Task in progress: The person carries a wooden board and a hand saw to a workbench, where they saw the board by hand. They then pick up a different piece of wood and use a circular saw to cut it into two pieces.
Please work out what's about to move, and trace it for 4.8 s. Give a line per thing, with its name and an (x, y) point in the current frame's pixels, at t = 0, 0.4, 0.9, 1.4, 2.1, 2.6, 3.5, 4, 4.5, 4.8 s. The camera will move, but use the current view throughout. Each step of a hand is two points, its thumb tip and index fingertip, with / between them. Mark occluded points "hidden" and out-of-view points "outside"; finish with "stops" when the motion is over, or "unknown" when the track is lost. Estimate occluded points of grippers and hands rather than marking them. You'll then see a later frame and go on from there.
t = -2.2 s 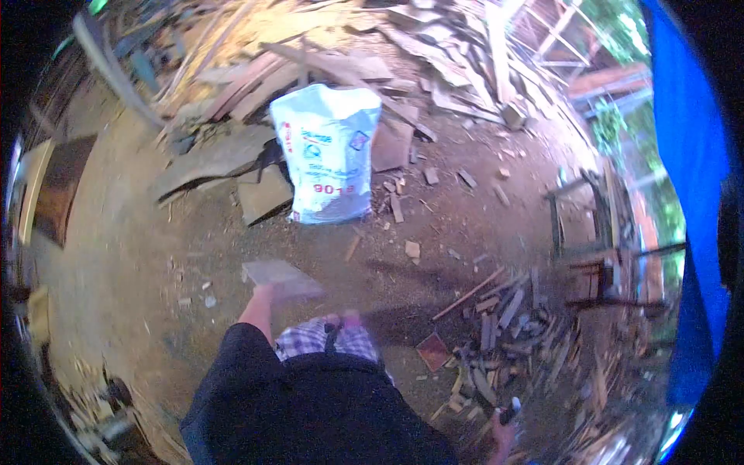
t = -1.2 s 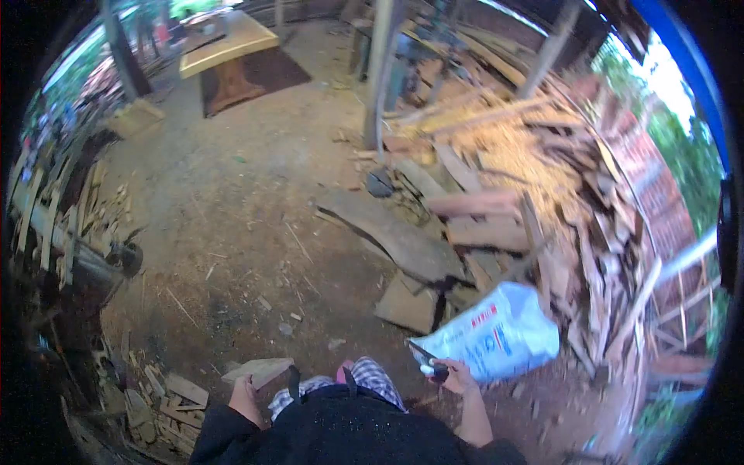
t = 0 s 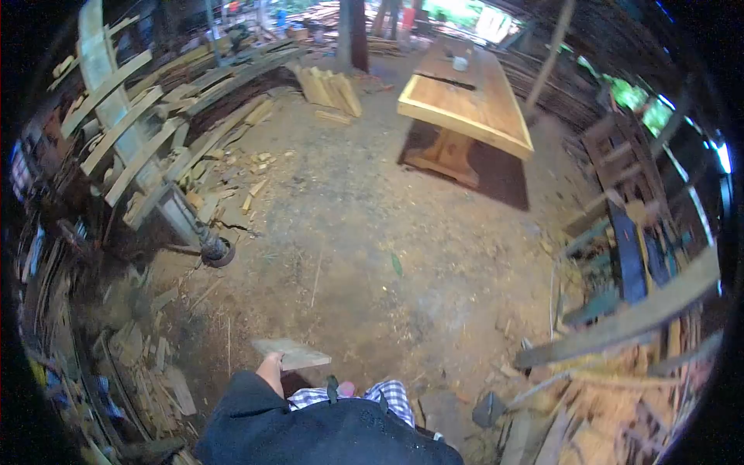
flat grey-brown wooden board: (291, 353) (315, 287) (305, 252) (298, 199) (234, 96) (226, 79) (207, 71) stops
hand saw: (437, 437) (414, 324) (410, 205) (359, 128) (282, 76) (251, 53) (221, 64) (216, 65) stops
left hand: (279, 349)/(280, 356) (305, 283)/(303, 289) (299, 252)/(303, 256) (295, 202)/(293, 205) (238, 97)/(235, 102) (229, 83)/(227, 86) (207, 73)/(204, 78) (209, 70)/(203, 72) stops
right hand: (430, 442)/(440, 436) (458, 330)/(463, 335) (425, 207)/(433, 210) (372, 127)/(373, 128) (297, 71)/(299, 71) (268, 51)/(269, 51) (232, 61)/(235, 62) (228, 63)/(229, 63) stops

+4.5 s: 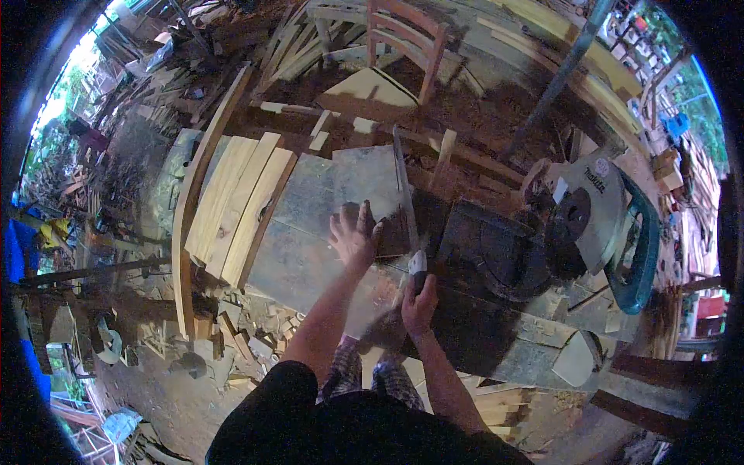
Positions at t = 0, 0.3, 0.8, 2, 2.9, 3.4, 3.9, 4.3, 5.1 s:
flat grey-brown wooden board: (371, 200) (369, 201) (366, 196) hidden (363, 182) (361, 180) (359, 186) stops
hand saw: (409, 215) (407, 209) (401, 209) (401, 205) (408, 211) (389, 206) (398, 203) (397, 194) (398, 176)
left hand: (380, 225)/(364, 204) (379, 225)/(364, 204) (385, 211)/(370, 191) unknown
right hand: (409, 282)/(428, 273) (407, 272)/(426, 263) (400, 272)/(416, 265) (408, 255)/(423, 249) (410, 266)/(418, 258) (399, 254)/(405, 249) (406, 253)/(419, 244) (410, 241)/(423, 230) (410, 232)/(427, 221)

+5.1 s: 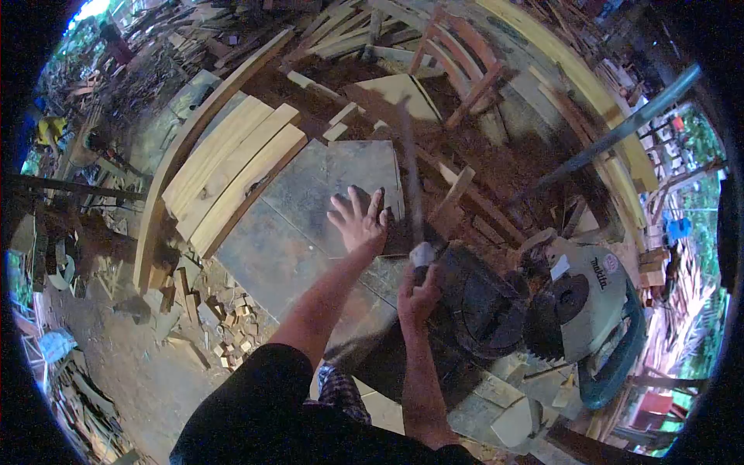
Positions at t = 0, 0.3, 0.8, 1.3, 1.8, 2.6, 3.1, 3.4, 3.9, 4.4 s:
flat grey-brown wooden board: (365, 198) (371, 212) (372, 216) (372, 219) (370, 215) (370, 169) (371, 218) stops
hand saw: (415, 203) (456, 210) (438, 271) (425, 266) (424, 265) (444, 307) (448, 284) (418, 274) (410, 257) (406, 251)
left hand: (385, 211)/(377, 191) (382, 237)/(377, 209) (366, 280)/(374, 233) (372, 277)/(371, 245) (372, 237)/(359, 193) (402, 158)/(408, 129) (377, 261)/(399, 258) (374, 270)/(392, 263) (378, 281)/(391, 268) (383, 250)/(385, 225)
right hand: (408, 266)/(428, 259) (440, 294)/(450, 289) (426, 339)/(430, 340) (411, 328)/(420, 329) (411, 328)/(418, 330) (407, 388)/(411, 386) (417, 360)/(423, 362) (400, 338)/(415, 337) (393, 320)/(414, 316) (390, 316)/(409, 309)

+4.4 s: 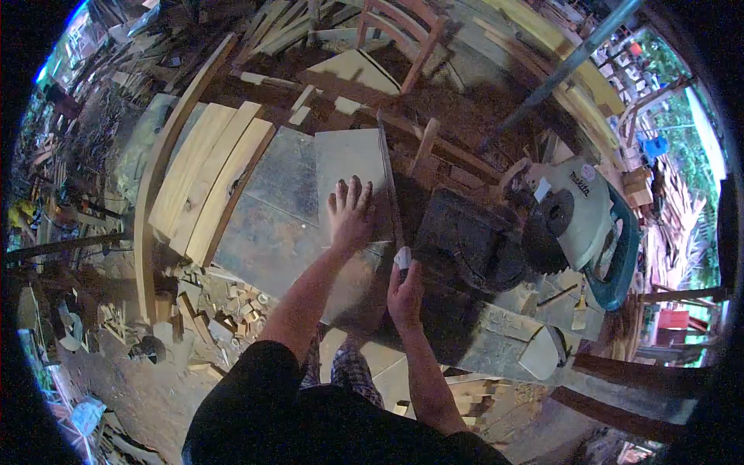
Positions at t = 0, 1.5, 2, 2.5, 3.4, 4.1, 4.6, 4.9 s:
hand saw: (394, 203) (393, 187) (396, 188) (404, 230) (397, 193) (398, 202) (396, 187) (395, 186)
right hand: (394, 268)/(411, 258) (397, 240)/(410, 235) (395, 238)/(406, 232) (404, 269)/(416, 261) (403, 252)/(412, 249) (405, 261)/(414, 258) (403, 249)/(413, 245) (402, 247)/(413, 245)

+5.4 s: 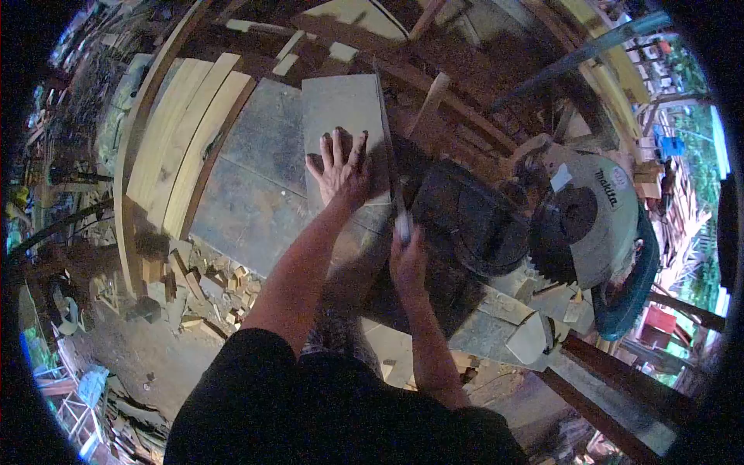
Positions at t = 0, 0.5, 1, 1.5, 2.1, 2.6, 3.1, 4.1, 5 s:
flat grey-brown wooden board: (345, 139) (346, 137) (347, 134) (347, 131) (347, 128) (346, 132) (348, 137) (343, 127) (342, 121)
hand saw: (392, 169) (399, 208) (392, 143) (390, 153) (390, 156) (391, 144) (397, 163) (396, 161) (386, 116)
right hand: (394, 234)/(406, 229) (402, 262)/(415, 251) (391, 202)/(409, 190) (392, 210)/(404, 205) (390, 215)/(401, 207) (387, 195)/(400, 190) (394, 222)/(406, 211) (404, 221)/(415, 210) (392, 179)/(407, 174)

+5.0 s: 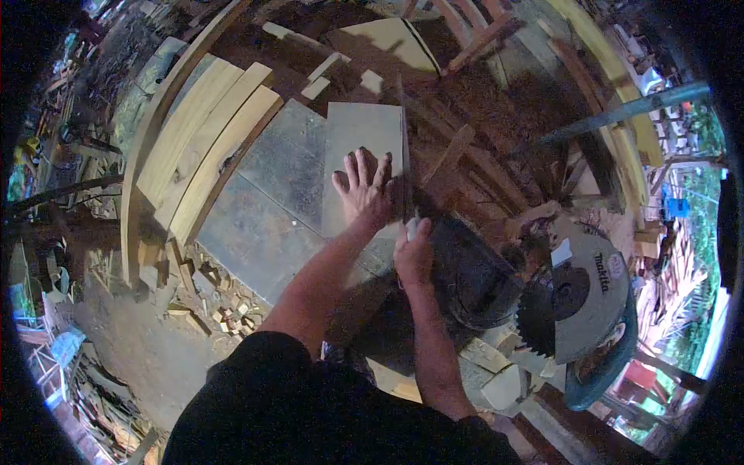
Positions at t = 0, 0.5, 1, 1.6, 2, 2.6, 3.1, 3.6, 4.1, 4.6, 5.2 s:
flat grey-brown wooden board: (364, 165) (366, 168) (366, 169) (367, 170) (365, 171) (370, 168) (380, 170) (379, 169) (382, 163) (386, 168) (367, 171)
hand saw: (408, 169) (411, 187) (411, 241) (409, 181) (407, 172) (411, 235) (415, 234) (414, 192) (417, 177) (422, 198) (408, 180)
left hand: (392, 182)/(385, 156) (393, 181)/(386, 156) (392, 179)/(387, 153) (393, 181)/(387, 156) (392, 179)/(389, 154) (394, 178)/(390, 154) (397, 179)/(394, 155) (394, 181)/(393, 159) (400, 182)/(401, 158) (405, 180)/(402, 157) (389, 186)/(389, 162)
right hand: (402, 233)/(418, 229) (402, 244)/(415, 241) (406, 279)/(417, 276) (403, 237)/(414, 236) (403, 226)/(415, 224) (405, 276)/(418, 272) (410, 277)/(422, 271) (405, 247)/(416, 243) (404, 232)/(417, 226) (410, 240)/(422, 236) (402, 227)/(416, 222)

